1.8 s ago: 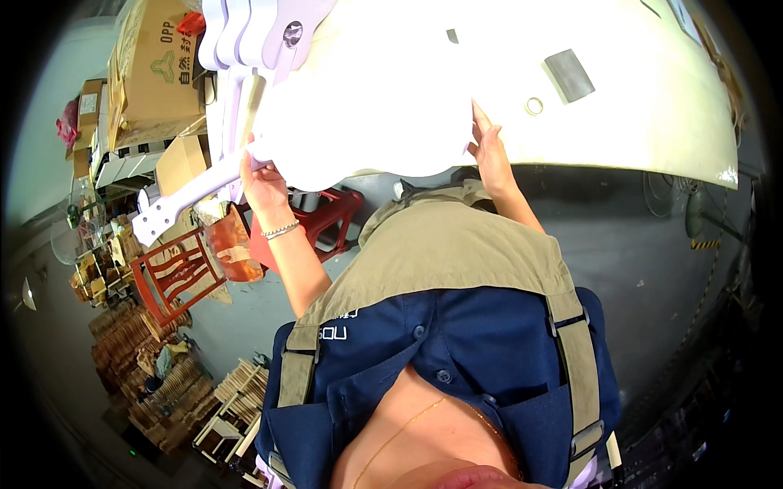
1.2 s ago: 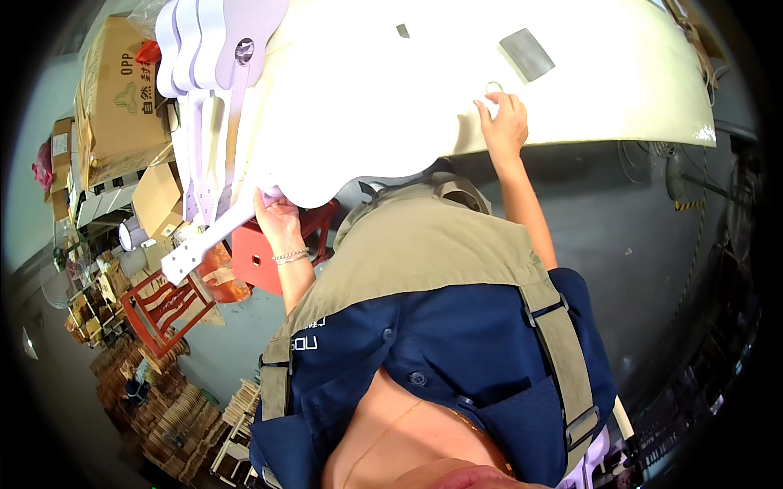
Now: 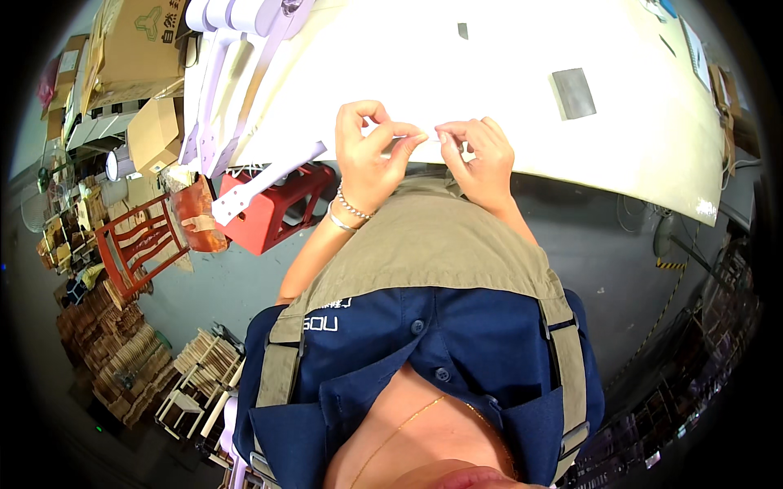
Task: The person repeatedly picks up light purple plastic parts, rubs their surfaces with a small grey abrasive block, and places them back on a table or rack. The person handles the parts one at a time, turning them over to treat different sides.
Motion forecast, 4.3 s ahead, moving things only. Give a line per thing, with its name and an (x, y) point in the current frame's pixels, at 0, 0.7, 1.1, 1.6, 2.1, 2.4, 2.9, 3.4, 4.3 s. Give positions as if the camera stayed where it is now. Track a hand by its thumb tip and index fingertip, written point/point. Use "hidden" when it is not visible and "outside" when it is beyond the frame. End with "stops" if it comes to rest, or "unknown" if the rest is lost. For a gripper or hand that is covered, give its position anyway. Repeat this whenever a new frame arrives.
light purple ukulele body: (398, 104) (398, 104) (398, 104) (379, 100) (367, 114) (371, 130) (402, 107) (505, 132) (468, 84)
small roll of masking tape: (450, 141) (534, 103) stops
left hand: (420, 140)/(416, 135) (399, 34)/(389, 36) (367, 34)/(348, 21) (284, 165)/(300, 166) (251, 172)/(249, 160) (230, 175)/(220, 153) (328, 33)/outside (660, 137)/(687, 73) outside
right hand: (447, 134)/(447, 127) (531, 102)/(539, 83) (507, 89)/(512, 78) (510, 67)/(468, 62) (519, 90)/(481, 80) (500, 105)/(487, 87) (459, 151)/(458, 141) (470, 163)/(479, 156) (530, 175)/(533, 164)

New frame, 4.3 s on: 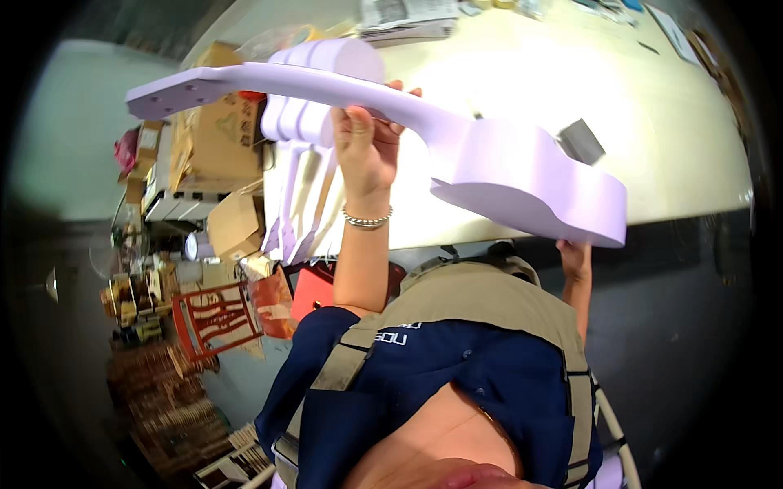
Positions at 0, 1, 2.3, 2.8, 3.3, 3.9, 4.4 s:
light purple ukulele body: (477, 165) (446, 179) (472, 187) (471, 185) (439, 185) (440, 193) (322, 219)
left hand: (351, 113)/(376, 89) (313, 162)/(321, 127) (344, 174)/(351, 132) (343, 173)/(351, 131) (321, 183)/(337, 127) (333, 185)/(336, 141) (312, 138)/(293, 117)
right hand: (565, 234)/(567, 224) (556, 232)/(564, 217) (584, 205)/(565, 188) (576, 204)/(562, 190) (570, 241)/(559, 233) (544, 229)/(530, 228) (541, 200)/(502, 209)

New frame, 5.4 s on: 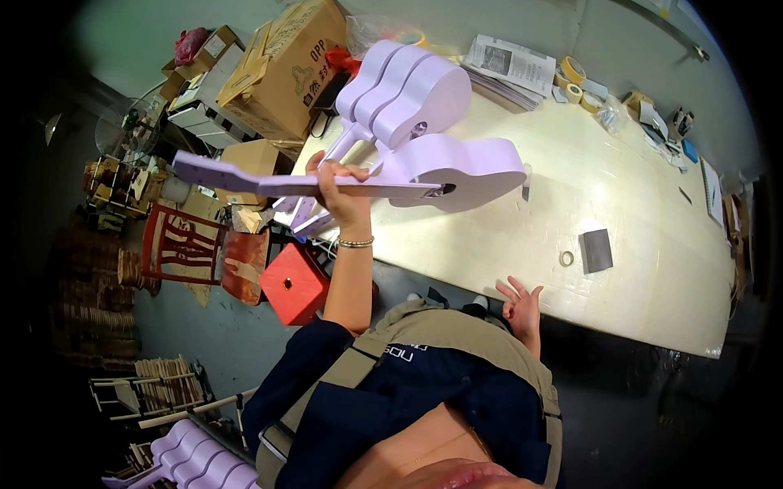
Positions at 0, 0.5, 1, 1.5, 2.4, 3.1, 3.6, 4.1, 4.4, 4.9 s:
light purple ukulele body: (416, 175) (418, 219) (418, 226) (444, 165) (407, 126) (422, 154) stops
light purple ukulele body: hidden hidden hidden hidden hidden hidden hidden (454, 428) (474, 387) (445, 265)
left hand: (319, 167)/(315, 152) (311, 188)/(309, 184) (310, 225)/(328, 227) (370, 201)/(390, 195) (350, 156)/(383, 155) (463, 222)/(469, 226) (460, 252)/(465, 260) (452, 395)/(475, 398) (473, 356)/(482, 353) (374, 199)/(398, 194)
right hand: (543, 284)/(509, 278) (551, 253)/(516, 250) (549, 234)/(525, 222) (562, 220)/(554, 208) (509, 329)/(506, 323) (424, 467)/(424, 462) (430, 460)/(427, 459) (466, 412)/(476, 410) (491, 398)/(523, 402) (547, 342)/(531, 314)

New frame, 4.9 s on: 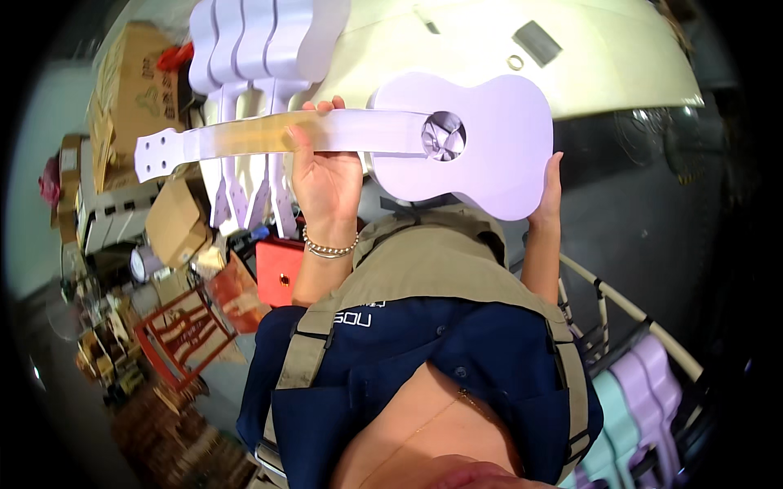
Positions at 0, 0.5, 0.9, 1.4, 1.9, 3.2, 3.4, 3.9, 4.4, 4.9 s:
light purple ukulele body: (416, 137) (433, 110) (434, 104) (420, 100) (412, 125) (434, 83) stops
small roll of masking tape: (515, 62) (515, 62) (515, 62) (515, 62) (515, 62) (510, 95) (508, 97) (524, 94) (541, 79) (519, 72)
left hand: (287, 130)/(309, 106) (302, 157)/(313, 120) (285, 186)/(294, 156) (255, 196)/(265, 164) (261, 213)/(285, 188) (489, 121)/(480, 110) (501, 113)/(495, 102) (505, 103)/(504, 97) (467, 53)/(456, 53) (447, 59)/(433, 52)
right hand: (561, 154)/(525, 137) (538, 89)/(497, 94) (529, 77)/(484, 85) (529, 65)/(475, 73) (504, 86)/(493, 84) (517, 115)/(512, 108) (515, 119)/(510, 111) (524, 98)/(522, 94) (530, 81)/(530, 58) (511, 58)/(503, 50)

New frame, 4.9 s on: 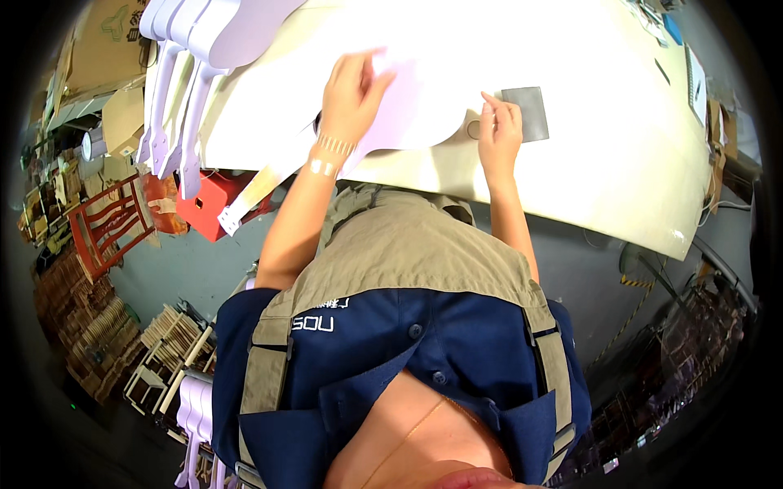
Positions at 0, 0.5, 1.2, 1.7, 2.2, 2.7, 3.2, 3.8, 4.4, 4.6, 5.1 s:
light purple ukulele body: (373, 116) (327, 131) (248, 203) (225, 237) (245, 236) (209, 238) (226, 234) (237, 241) (242, 209) (244, 208) (238, 223)
left hand: (391, 82)/(381, 67) (248, 177)/(260, 161) (179, 232)/(165, 201) (163, 270)/(115, 207) (180, 266)/(124, 204) (148, 250)/(139, 214) (191, 216)/(201, 199) (230, 210)/(241, 197) (168, 212)/(165, 195) (168, 207)/(160, 191) (192, 206)/(165, 151)
right hand: (485, 106)/(484, 91) (481, 58)/(445, 52) (486, 104)/(439, 93) (464, 130)/(413, 101) (461, 136)/(412, 109) (469, 126)/(414, 103) (375, 199)/(350, 124) (301, 264)/(273, 216) (352, 179)/(377, 96) (361, 172)/(394, 94) (390, 152)/(400, 91)

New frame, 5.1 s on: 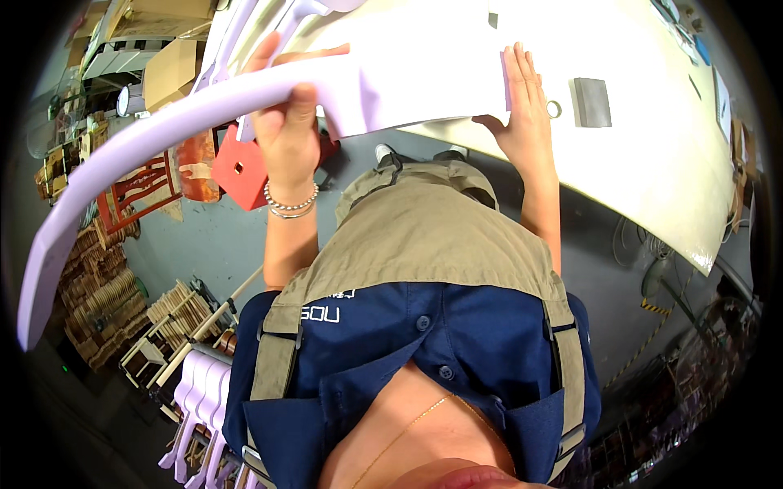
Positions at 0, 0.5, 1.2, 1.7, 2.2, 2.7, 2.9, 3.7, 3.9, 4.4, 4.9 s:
light purple ukulele body: (391, 86) (471, 66) (360, 73) (358, 85) (366, 94) (367, 96) (365, 99) (368, 112) (409, 116) (443, 97) (442, 96)
left hand: (307, 83)/(277, 35) (482, 39)/outside (239, 71)/(252, 48) (244, 106)/(259, 87) (243, 105)/(258, 83) (244, 107)/(260, 83) (246, 107)/(259, 81) (274, 114)/(281, 78) (325, 113)/(329, 87) (292, 97)/(284, 55) (300, 107)/(295, 52)
right hand: (481, 112)/(505, 51) (495, 113)/(534, 51) (527, 112)/(500, 90) (529, 120)/(494, 83) (537, 125)/(495, 96) (544, 130)/(507, 98) (544, 128)/(506, 99) (509, 143)/(515, 119) (517, 136)/(523, 111) (538, 123)/(524, 104) (558, 126)/(524, 110)

